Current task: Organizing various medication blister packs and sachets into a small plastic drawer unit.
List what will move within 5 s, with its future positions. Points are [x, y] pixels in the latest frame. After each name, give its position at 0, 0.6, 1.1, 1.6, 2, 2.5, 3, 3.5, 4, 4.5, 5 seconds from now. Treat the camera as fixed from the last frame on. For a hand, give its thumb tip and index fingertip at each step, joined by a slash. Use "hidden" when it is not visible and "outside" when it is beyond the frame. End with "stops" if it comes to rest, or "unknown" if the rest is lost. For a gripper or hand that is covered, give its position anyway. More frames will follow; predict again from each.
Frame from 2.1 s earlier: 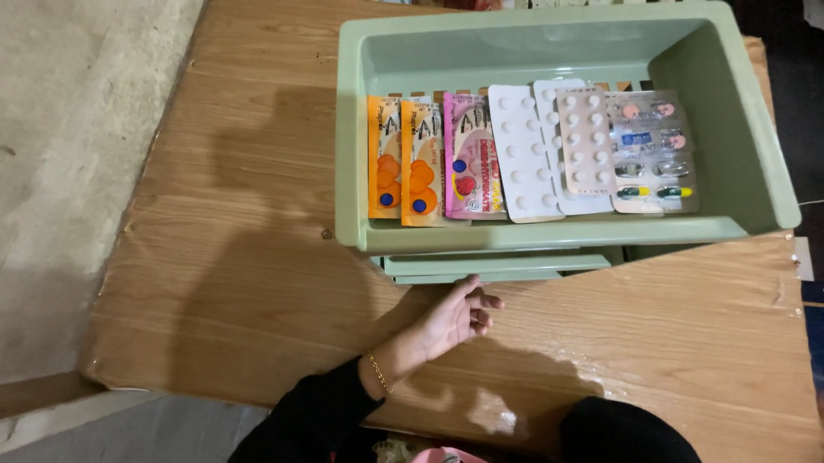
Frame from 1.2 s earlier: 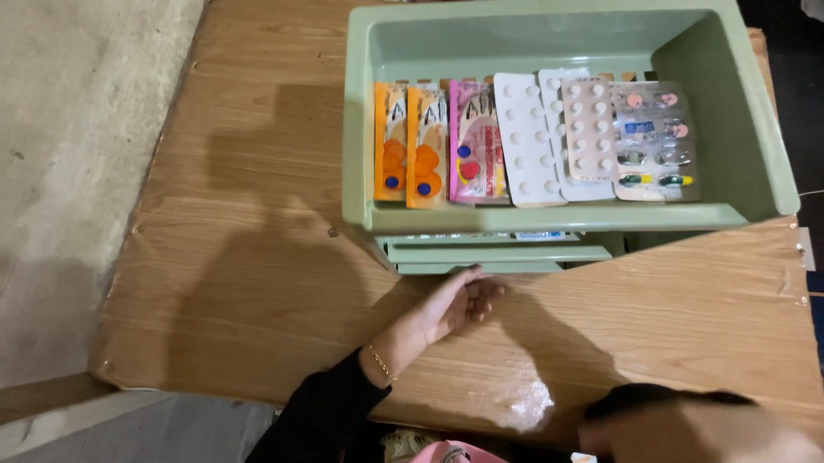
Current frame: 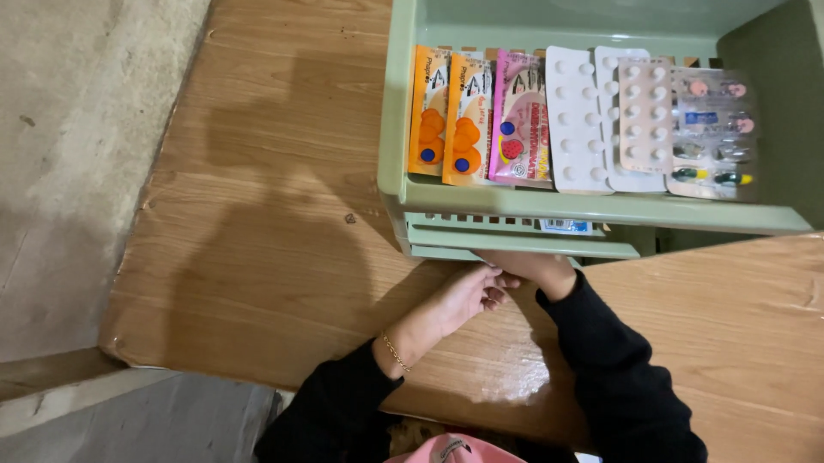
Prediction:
orange sachets: hidden hidden hidden hidden hidden hidden hidden [514, 270] [529, 317] [517, 345] [521, 358]
left hand: [494, 268]/[509, 277] [495, 269]/[502, 276] [492, 268]/[508, 274] [490, 265]/[512, 274] [494, 269]/[511, 275] [493, 271]/[510, 276] [514, 291]/[531, 298] [506, 291]/[533, 280] [523, 333]/[532, 333] [504, 358]/[514, 367] [506, 367]/[513, 376]
right hand: [475, 236]/[477, 235] [527, 235]/[529, 226] [521, 227]/[523, 208] [529, 219]/[523, 200] [530, 217]/[527, 203] [532, 219]/[532, 212] [538, 219]/[532, 220] [531, 266]/[527, 245] [532, 228]/[531, 214] [534, 213]/[538, 199] [538, 215]/[539, 204]

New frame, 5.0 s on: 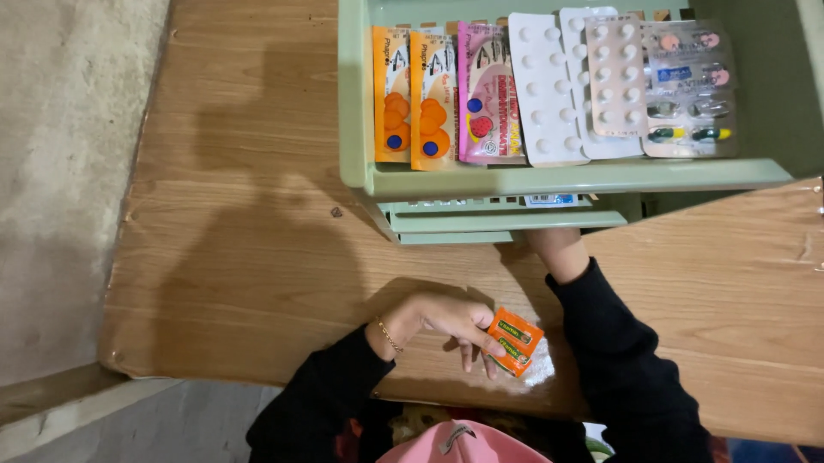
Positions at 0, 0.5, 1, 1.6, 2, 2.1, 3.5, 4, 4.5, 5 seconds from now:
orange sachets: [512, 342] [511, 345] [511, 346] [512, 347] [508, 346] [508, 348] [522, 357] stops
silver blister pack: hidden hidden hidden hidden hidden [498, 241] [456, 274] stops
left hand: [498, 352]/[506, 361] [497, 354]/[505, 362] [497, 355]/[503, 363] [498, 357]/[505, 365] [495, 356]/[503, 363] [494, 356]/[501, 364] [508, 369]/[524, 372] [509, 367]/[511, 375] stops
right hand: [521, 198]/[522, 187] [520, 194]/[523, 181] [516, 197]/[515, 184] [503, 200]/[505, 185] [509, 228]/[519, 219] [508, 240]/[517, 232] [465, 218]/[463, 198] [456, 210]/[455, 186] [456, 209]/[453, 181] [475, 200]/[474, 183]

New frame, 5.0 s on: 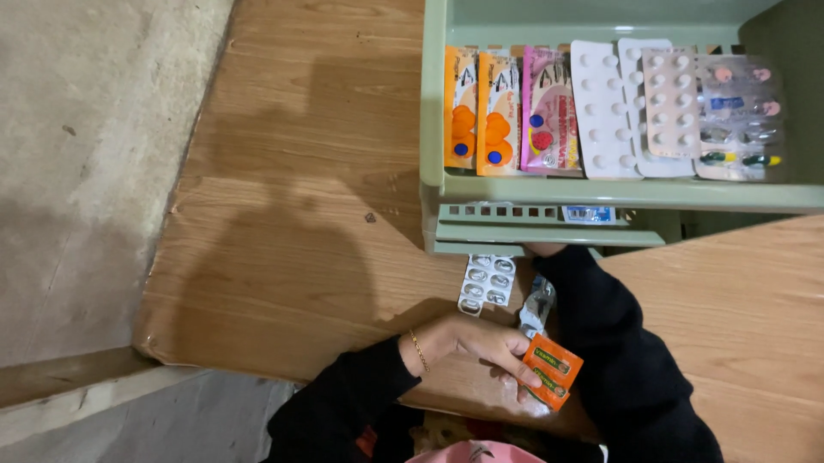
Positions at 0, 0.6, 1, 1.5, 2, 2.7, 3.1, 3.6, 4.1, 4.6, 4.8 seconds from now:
orange sachets: [550, 372] [534, 335] [524, 311] [529, 320] [534, 328] stops
bunch of white, blue and red medicine strips: hidden [531, 256] [577, 276] [554, 290] [556, 284] [550, 290] [550, 288] [539, 286] [544, 294] [553, 302] [552, 301]
left hand: [534, 383]/[534, 392] [549, 382]/[548, 364] [538, 330]/[525, 304] [538, 308]/[527, 286] [510, 287]/[495, 253] [513, 286]/[516, 260] [509, 278]/[510, 266] [510, 278]/[510, 269] [520, 286]/[518, 276] [525, 302]/[525, 290] [530, 295]/[528, 278]
right hand: [505, 213]/[504, 196] [545, 263]/[554, 244] [576, 296]/[596, 285] [561, 315]/[584, 300] [584, 301]/[634, 269] [575, 308]/[605, 277] [581, 303]/[614, 268] [589, 296]/[591, 287] [568, 303]/[579, 285] [563, 307]/[578, 286] [559, 304]/[576, 285]

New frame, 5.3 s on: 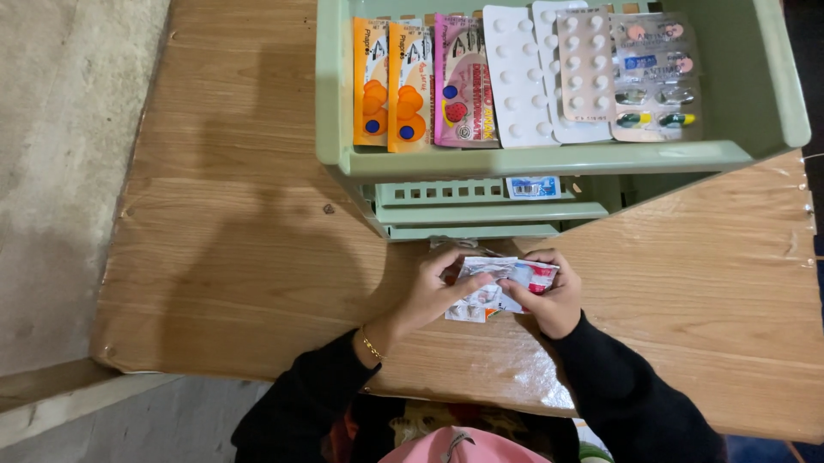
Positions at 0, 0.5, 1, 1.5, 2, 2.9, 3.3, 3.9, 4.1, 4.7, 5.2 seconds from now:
bunch of white, blue and red medicine strips: [503, 280] [501, 280] [512, 257] [474, 227] hidden hidden hidden hidden hidden hidden hidden
left hand: [485, 280]/[484, 257] [469, 265]/[475, 254] [454, 265]/[449, 228] [455, 271]/[424, 231] [469, 279]/[481, 260] [481, 296]/[494, 295] [482, 295]/[492, 295] [450, 245]/[435, 212] stops
right hand: [508, 286]/[524, 262] [508, 286]/[525, 264] [521, 255]/[544, 237] [490, 196]/[491, 187] [469, 194]/[467, 184] [454, 191]/[452, 180] [457, 185]/[456, 175] [457, 197]/[458, 179] [467, 191]/[467, 178] [492, 180]/[493, 163] [492, 180]/[490, 164]

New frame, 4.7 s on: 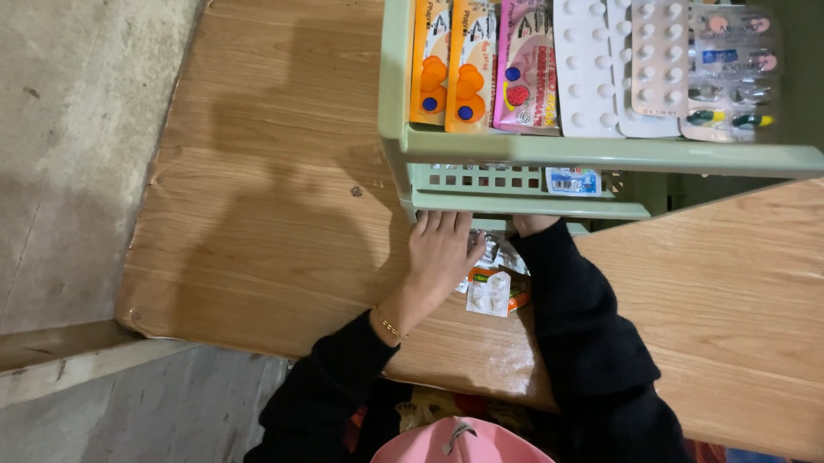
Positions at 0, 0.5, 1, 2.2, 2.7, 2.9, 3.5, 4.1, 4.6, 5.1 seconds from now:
right hand: [526, 173]/[527, 155] [526, 173]/[524, 156] [575, 167]/[553, 152] [576, 168]/[549, 152] [523, 178]/[519, 155] [499, 191]/[504, 160] [486, 194]/[486, 168] [506, 183]/[503, 160] [563, 159]/[535, 147] [509, 177]/[510, 157]

